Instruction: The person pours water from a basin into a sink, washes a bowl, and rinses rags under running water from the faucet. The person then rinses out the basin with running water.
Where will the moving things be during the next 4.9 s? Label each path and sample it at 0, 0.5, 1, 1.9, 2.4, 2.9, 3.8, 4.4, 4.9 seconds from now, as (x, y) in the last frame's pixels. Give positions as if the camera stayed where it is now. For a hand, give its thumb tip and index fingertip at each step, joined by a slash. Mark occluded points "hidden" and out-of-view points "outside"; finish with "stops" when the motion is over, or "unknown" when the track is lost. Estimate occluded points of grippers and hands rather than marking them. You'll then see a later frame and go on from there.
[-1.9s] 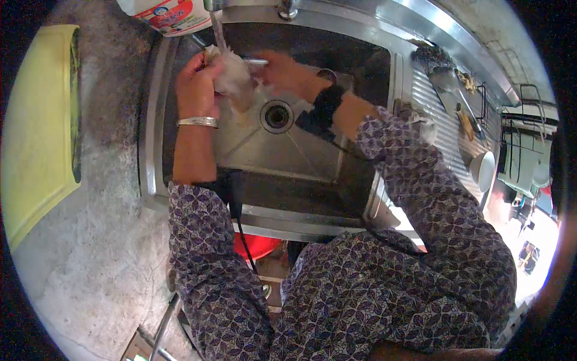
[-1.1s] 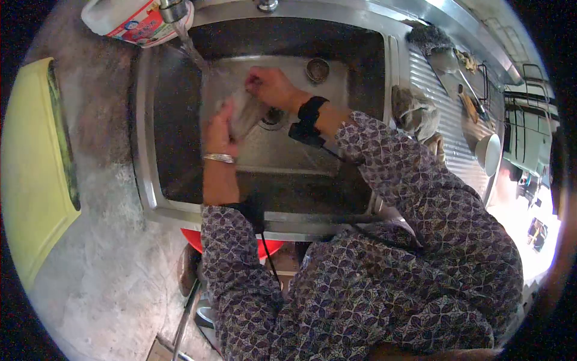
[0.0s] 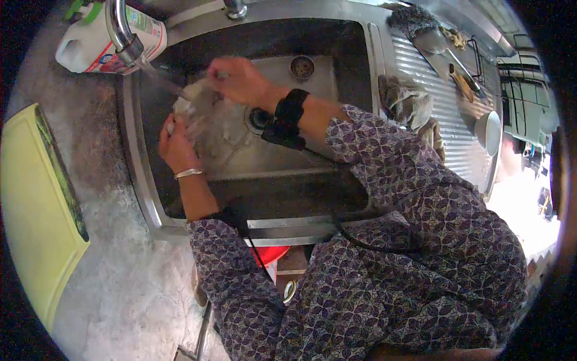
beige rag with orange stains: (197, 105) (189, 109) (192, 102) (209, 110) (202, 93) (221, 101) (232, 153) (265, 126) (393, 120)
left hand: (185, 114)/(181, 111) (201, 116)/(193, 104) (199, 103)/(194, 90) (196, 122)/(185, 119) (206, 103)/(190, 94) (216, 105)/(210, 102) (204, 121)/(207, 103) (240, 83)/(243, 90) (279, 97)/(270, 93)
right hand: (208, 79)/(208, 75) (183, 106)/(183, 100) (191, 101)/(189, 92) (199, 84)/(205, 77) (202, 71)/(199, 66) (233, 92)/(229, 101) (253, 129)/(237, 131) (261, 156)/(273, 156) (303, 142)/(303, 139)

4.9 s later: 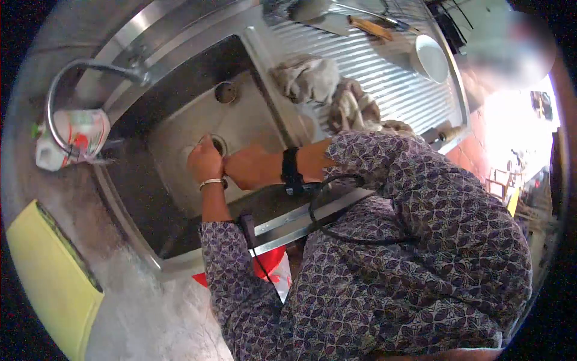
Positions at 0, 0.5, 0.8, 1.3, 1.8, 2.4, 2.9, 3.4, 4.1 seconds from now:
beige rag with orange stains: (283, 127) (383, 87) (409, 98) (439, 146) stops
brown and cream striped rag: (359, 110) (359, 110) (359, 110) (299, 136) (182, 161) (147, 179) (151, 169) (164, 174) (145, 189)
left hand: (211, 139)/(205, 137) (282, 98)/(276, 90) (316, 118)/(300, 110) (243, 143)/(233, 121) (164, 181)/(170, 170) (128, 186)/(130, 172) (155, 175)/(162, 167) (153, 174)/(159, 163) (140, 174)/(151, 157)
right hand: (241, 174)/(242, 170) (389, 116)/(391, 105) (401, 108)/(400, 92) (340, 128)/(336, 126) (180, 179)/(167, 176) (194, 171)/(191, 163) (138, 172)/(139, 163) (149, 157)/(158, 150) (136, 188)/(142, 181)

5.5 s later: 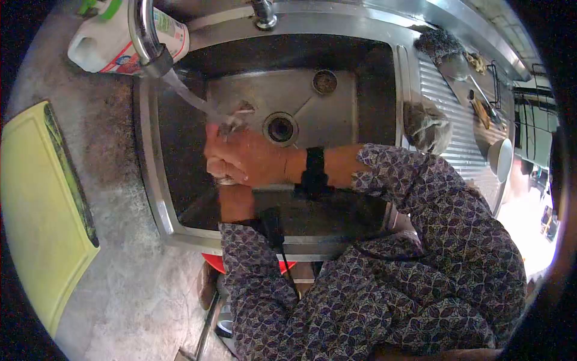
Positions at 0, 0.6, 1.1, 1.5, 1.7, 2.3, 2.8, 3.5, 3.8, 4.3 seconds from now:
brown and cream striped rag: (233, 125) (234, 136) (232, 105) (218, 107) (229, 101) (295, 174) (295, 191) (278, 135) (311, 153) (356, 178)
chrome faucet lever: (275, 3) (275, 3) (275, 3) outside outside outside stops
left hand: (224, 131)/(234, 117) (215, 136)/(222, 126) (216, 110)/(208, 101) (212, 101)/(204, 86) (216, 103)/(204, 88) (288, 181)/(274, 167) (235, 171)/(261, 143) (270, 94)/(258, 84) (286, 103)/(270, 94) (348, 126)/(350, 133)
right hand: (216, 140)/(215, 135) (213, 108)/(213, 111) (259, 71)/(262, 65) (280, 9)/(278, 2) (274, 8)/(283, 9) (300, 149)/(287, 151) (322, 162)/(292, 167) (282, 203)/(287, 175) (309, 162)/(309, 146) (362, 185)/(348, 181)

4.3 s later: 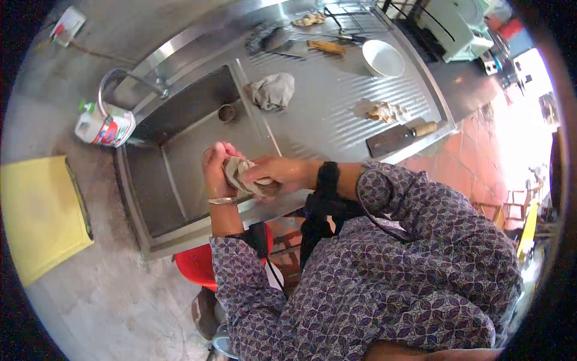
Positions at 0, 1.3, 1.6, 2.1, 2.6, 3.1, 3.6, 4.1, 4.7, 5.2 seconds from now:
brown and cream striped rag: (248, 176) (338, 153) (341, 157) (347, 148) (322, 143) (292, 103) (293, 115) (281, 119) (248, 112) (245, 113)
grey rag: (272, 91) (272, 91) (192, 141) (190, 142) (183, 147) (256, 143) stops
red plastic basin: (207, 262) (207, 262) (207, 262) (207, 262) (207, 262) (207, 262) (175, 283) (156, 325) (85, 309) (80, 250)
chrome faucet lever: (158, 79) (158, 79) (158, 79) (158, 79) (158, 79) (158, 79) (158, 79) (158, 79) (158, 79) (131, 103)
left hand: (218, 142)/(229, 146) (295, 143)/(287, 126) (198, 142)/(177, 133) (165, 189)/(153, 186) (158, 197)/(157, 199) (164, 230)/(157, 223) (190, 285)/(187, 292) (164, 349)/(160, 350) (107, 348)/(104, 351) (110, 275)/(109, 268)
right hand: (245, 177)/(244, 181) (353, 141)/(340, 146) (334, 161)/(324, 159) (280, 247)/(282, 233) (260, 239)/(260, 226) (219, 211)/(217, 194) (220, 207)/(217, 188) (217, 211)/(207, 191) (156, 187)/(141, 166) (106, 168)/(94, 162)

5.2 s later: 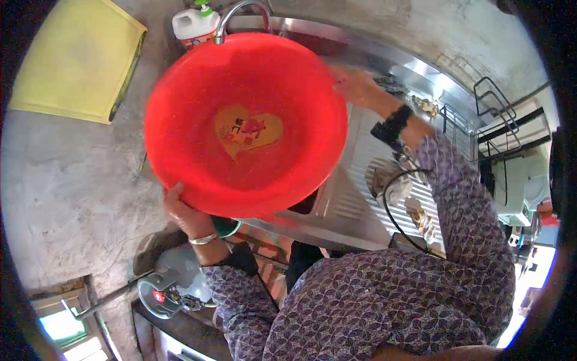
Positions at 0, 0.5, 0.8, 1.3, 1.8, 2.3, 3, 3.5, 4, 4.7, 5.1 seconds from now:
grey rag: (387, 180) (387, 180) (387, 180) (387, 180) (387, 180) (379, 178) (243, 75) (225, 183) (315, 164) (263, 185) (254, 68)
red plastic basin: (245, 125) (245, 124) (241, 122) (247, 123) (281, 125) (261, 126) (229, 133) (230, 125) (221, 129) (226, 128) (228, 124)
left hand: (176, 184)/(174, 170) (189, 165)/(190, 157) (191, 159)/(188, 152) (192, 157)/(190, 152) (220, 156)/(216, 152) (199, 164)/(198, 157) (186, 162)/(183, 154) (191, 161)/(189, 154) (186, 162)/(182, 156) stops
right hand: (334, 85)/(326, 63) (267, 36)/(269, 27) (275, 47)/(276, 44) (300, 70)/(295, 63) (380, 98)/(377, 90) (385, 165)/(376, 149) (223, 79)/(221, 74) (209, 161)/(202, 158) (275, 159)/(273, 164) (229, 175)/(232, 176) (236, 71)/(232, 68)

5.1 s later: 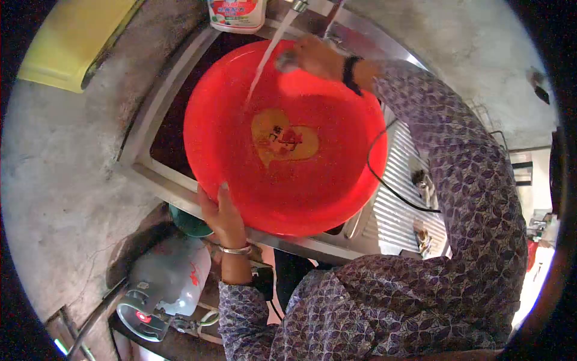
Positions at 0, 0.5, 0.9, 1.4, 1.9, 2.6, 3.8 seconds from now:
grey rag: (288, 60) (367, 152) (396, 158) (398, 163) (406, 163) (401, 162) hidden
red plastic basin: (285, 137) (321, 149) (356, 159) (446, 167) (437, 148) (307, 270) (154, 296)
left hand: (224, 182)/(211, 171) (252, 190)/(220, 165) (301, 201)/(261, 158) (511, 121)/(514, 51) (494, 112)/(503, 62) outside outside
right hand: (295, 63)/(289, 57) (398, 167)/(393, 152) (425, 172)/(422, 160) (431, 176)/(430, 163) (438, 176)/(437, 164) (432, 181)/(429, 169) (310, 58)/(311, 54)

